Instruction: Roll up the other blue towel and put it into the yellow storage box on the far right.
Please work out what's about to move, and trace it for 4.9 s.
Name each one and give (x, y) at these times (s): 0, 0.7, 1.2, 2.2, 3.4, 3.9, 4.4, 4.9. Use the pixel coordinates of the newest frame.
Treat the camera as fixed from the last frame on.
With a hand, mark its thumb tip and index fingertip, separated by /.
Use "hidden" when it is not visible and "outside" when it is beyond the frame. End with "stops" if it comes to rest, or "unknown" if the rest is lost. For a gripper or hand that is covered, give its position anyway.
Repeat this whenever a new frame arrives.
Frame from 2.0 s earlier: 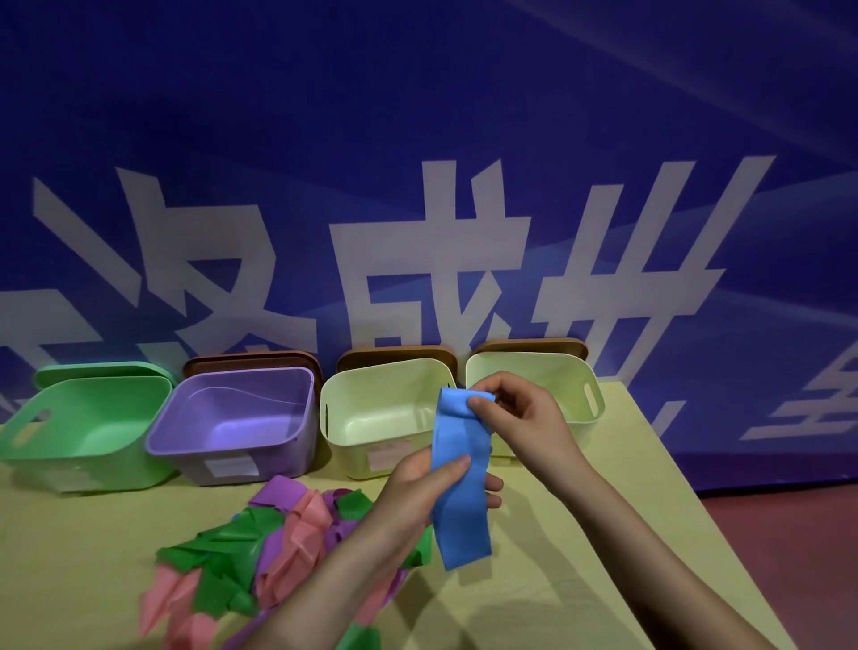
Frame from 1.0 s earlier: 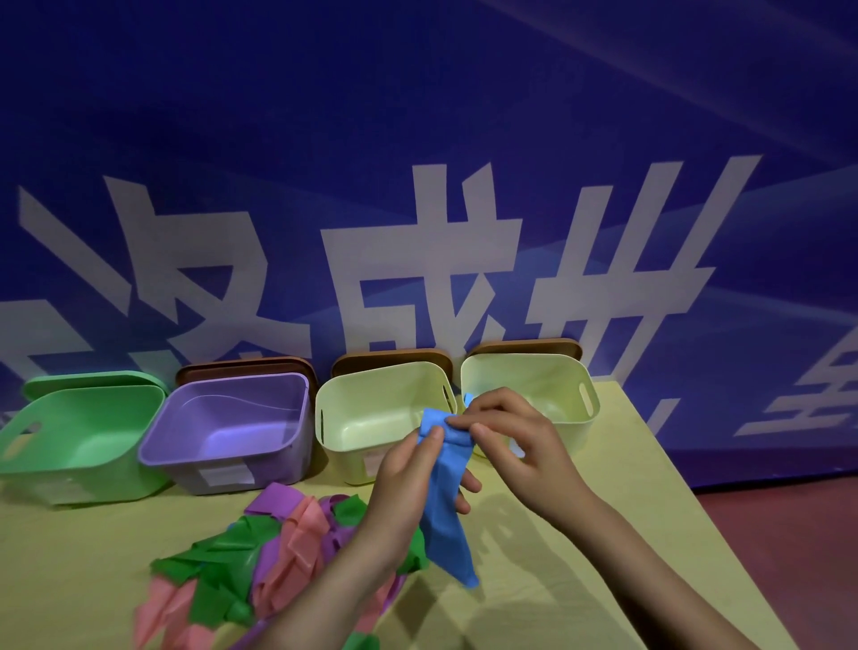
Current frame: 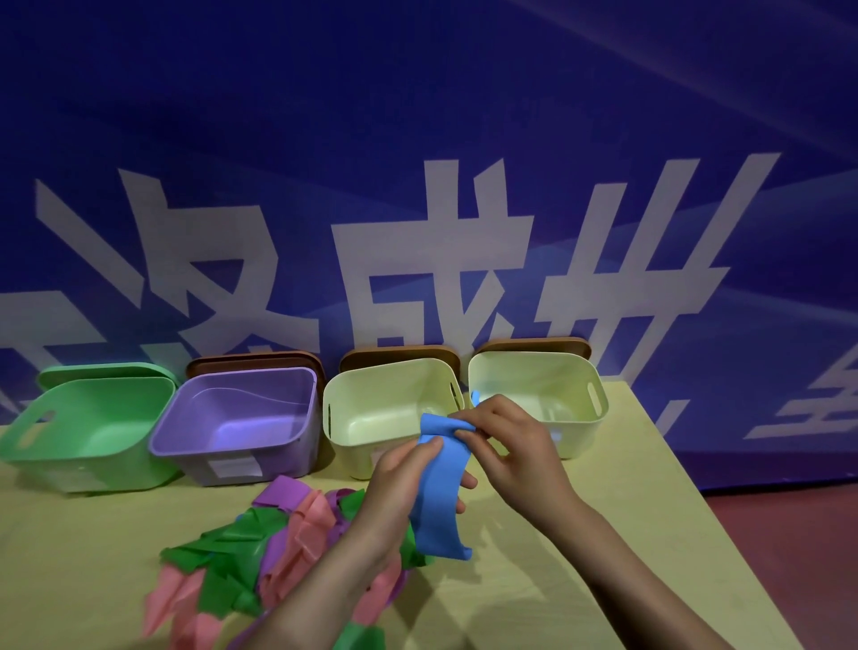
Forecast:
blue towel strip: (441, 485) (451, 468) (446, 481) (439, 473) (437, 467) (446, 465) (447, 447) (445, 450)
left hand: (437, 438)/(460, 450) (444, 430)/(463, 433) (448, 431)/(464, 436) (437, 427)/(459, 440) (430, 428)/(449, 437) (435, 440)/(452, 434) (437, 442)/(453, 454) (435, 446)/(452, 450)
right hand: (464, 425)/(449, 415) (470, 428)/(447, 412) (458, 426)/(455, 436) (470, 429)/(439, 418) (462, 444)/(431, 420) (453, 433)/(439, 429) (461, 442)/(446, 415) (464, 444)/(448, 431)

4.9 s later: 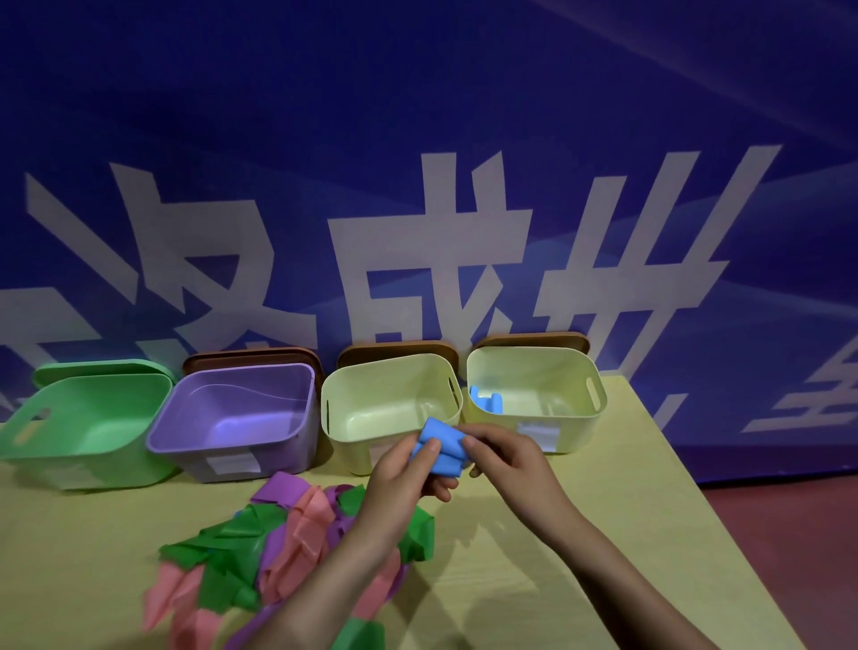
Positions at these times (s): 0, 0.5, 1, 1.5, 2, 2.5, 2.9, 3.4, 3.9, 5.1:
blue towel strip: (444, 446) (443, 436) (459, 426) (520, 412) (505, 364) (461, 369) (449, 371) (443, 374) (438, 408) (422, 421)
blue towel strip: (487, 401) (487, 401) (487, 401) (487, 401) (487, 401) (487, 401) (484, 407) (483, 395) (462, 370) (449, 406)
left hand: (433, 442)/(450, 446) (433, 441)/(451, 438) (444, 423)/(462, 418) (513, 420)/(517, 417) (498, 360)/(505, 368) (453, 367)/(469, 371) (450, 370)/(458, 372) (444, 373)/(454, 373) (444, 395)/(464, 386) (426, 411)/(446, 409)
right hand: (463, 439)/(446, 427) (464, 443)/(451, 427) (461, 442)/(452, 425) (528, 407)/(513, 415) (510, 355)/(502, 379) (495, 362)/(480, 367) (491, 395)/(499, 398) (494, 386)/(499, 388) (472, 354)/(477, 353) (455, 406)/(446, 392)

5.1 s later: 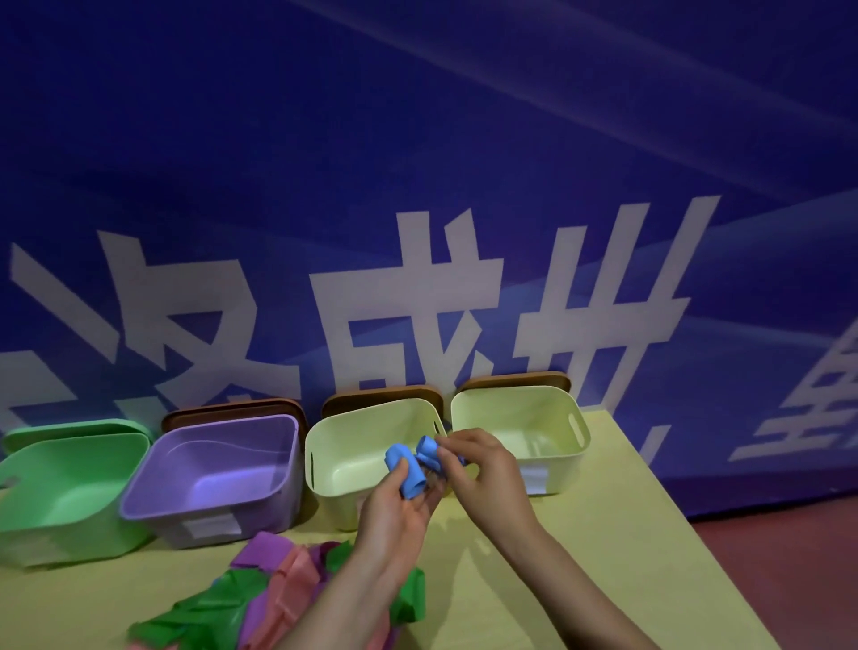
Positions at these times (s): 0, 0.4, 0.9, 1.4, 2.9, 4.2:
blue towel strip: (406, 470) (426, 447) (468, 413) (496, 432) (488, 433) (481, 436)
blue towel strip: (432, 454) (457, 448) (517, 419) (517, 429) (488, 457) (487, 443)
left hand: (410, 460)/(430, 457) (429, 440)/(448, 437) (471, 410)/(480, 407) (489, 428)/(490, 429) (472, 432)/(474, 426) (474, 434)/(471, 439)
right hand: (438, 454)/(429, 440) (459, 458)/(463, 432) (510, 418)/(512, 414) (516, 431)/(528, 430) (486, 444)/(490, 450) (483, 442)/(494, 435)

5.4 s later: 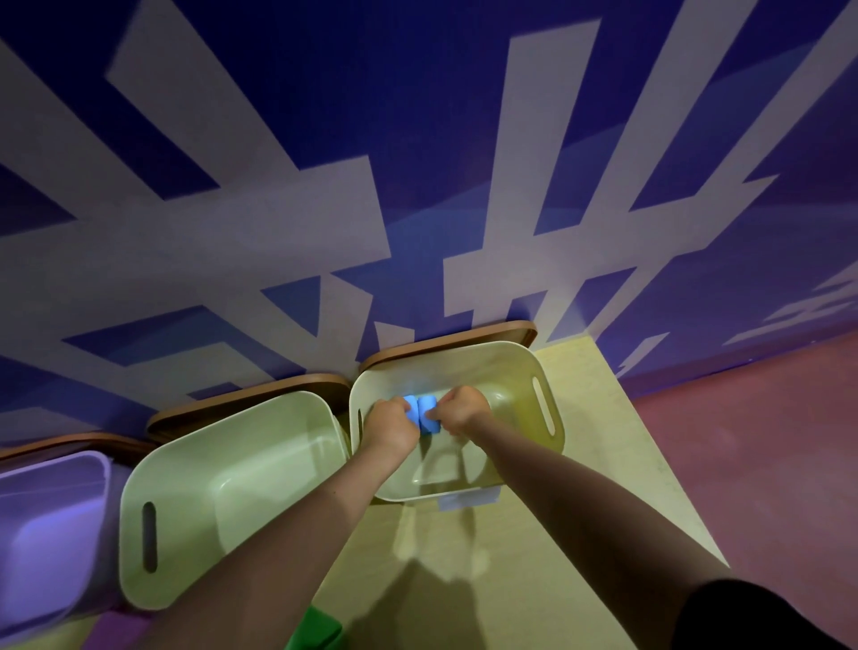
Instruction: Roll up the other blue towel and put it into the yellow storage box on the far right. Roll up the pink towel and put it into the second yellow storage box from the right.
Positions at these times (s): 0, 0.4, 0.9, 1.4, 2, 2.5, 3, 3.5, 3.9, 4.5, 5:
blue towel strip: (412, 411) (414, 414) (408, 410) (402, 415) (406, 414) (410, 417) (416, 419) (404, 438) stops
left hand: (404, 416)/(402, 400) (405, 421)/(410, 410) (401, 419)/(403, 405) (399, 423)/(385, 414) (395, 420)/(398, 419) (392, 412)/(391, 406) (403, 413)/(412, 408) (310, 421)/(329, 421) (199, 607)/(219, 601) outside outside
right hand: (432, 416)/(439, 424) (434, 413)/(445, 419) (428, 411)/(435, 405) (422, 415)/(432, 418) (423, 411)/(433, 406) (433, 410)/(439, 418) (447, 403)/(455, 413) (444, 387)/(446, 400) (335, 591)/(331, 595) outside outside

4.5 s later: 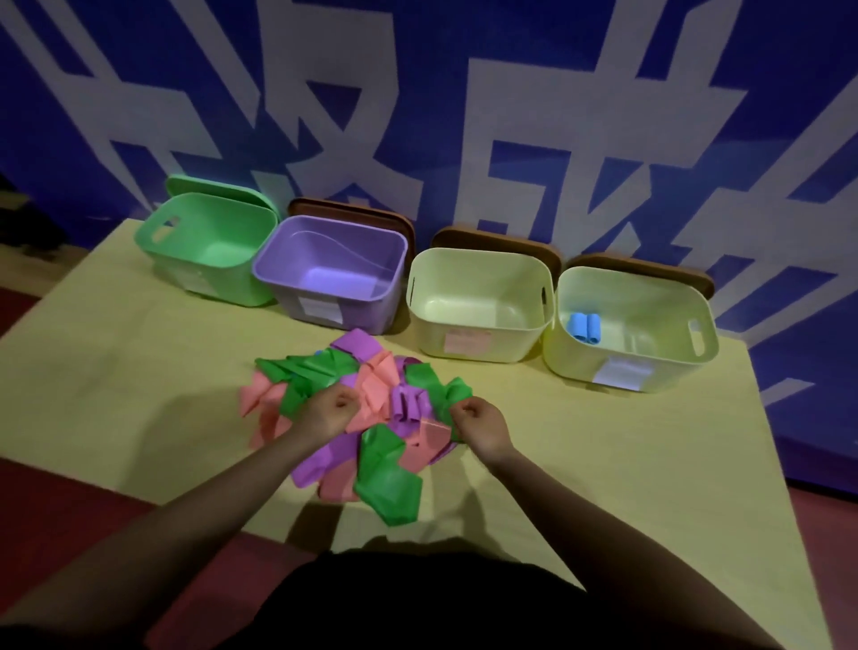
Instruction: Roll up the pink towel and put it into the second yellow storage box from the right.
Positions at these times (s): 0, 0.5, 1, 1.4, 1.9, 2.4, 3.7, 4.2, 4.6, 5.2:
pink towel strip: (374, 389) (371, 391) (364, 325) (389, 339) (329, 295) (226, 246) (210, 300) (222, 291) (230, 277) (249, 274)
left hand: (352, 409)/(356, 408) (355, 414)/(350, 399) (357, 293)/(360, 300) (355, 277)/(362, 281) (273, 247)/(295, 226) (194, 211)/(206, 200) (189, 234)/(200, 243) (195, 237)/(208, 241) (169, 194)/(189, 190) (175, 176)/(189, 171)
right hand: (450, 410)/(448, 419) (387, 409)/(404, 400) (380, 322)/(371, 319) (387, 313)/(405, 329) (360, 299)/(354, 302) (229, 227)/(233, 231) (209, 252)/(218, 253) (215, 250)/(218, 246) (198, 283)/(243, 274) (273, 351)/(277, 360)

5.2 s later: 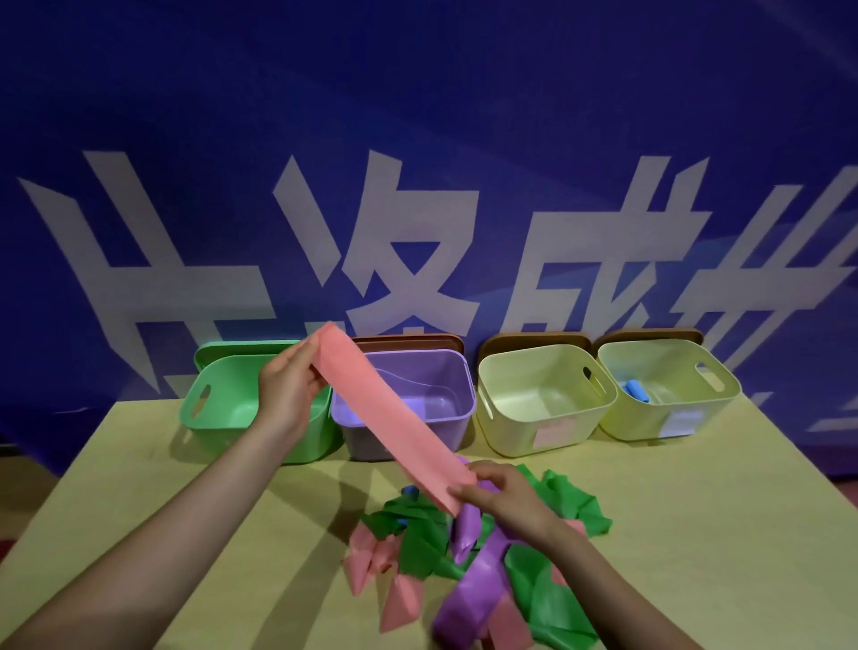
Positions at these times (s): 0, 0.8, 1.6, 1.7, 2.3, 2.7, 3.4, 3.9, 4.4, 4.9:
pink towel strip: (395, 418) (398, 413) (358, 416) (369, 423) (437, 419) (499, 424) (547, 377) (599, 437) (560, 421) (518, 429)
left hand: (317, 341)/(318, 334) (326, 350)/(337, 342) (306, 331)/(320, 322) (309, 327)/(324, 320) (368, 328)/(377, 325) (423, 343)/(428, 342) (530, 347)/(540, 346) (565, 365)/(582, 361) (539, 385)/(560, 382) (506, 367)/(519, 383)
right hand: (444, 490)/(454, 498) (483, 455)/(484, 433) (376, 471)/(385, 481) (389, 476)/(402, 496) (502, 485)/(488, 495) (565, 485)/(555, 486) (581, 439)/(570, 438) (593, 386)/(591, 390) (569, 376)/(564, 363) (542, 389)/(516, 380)

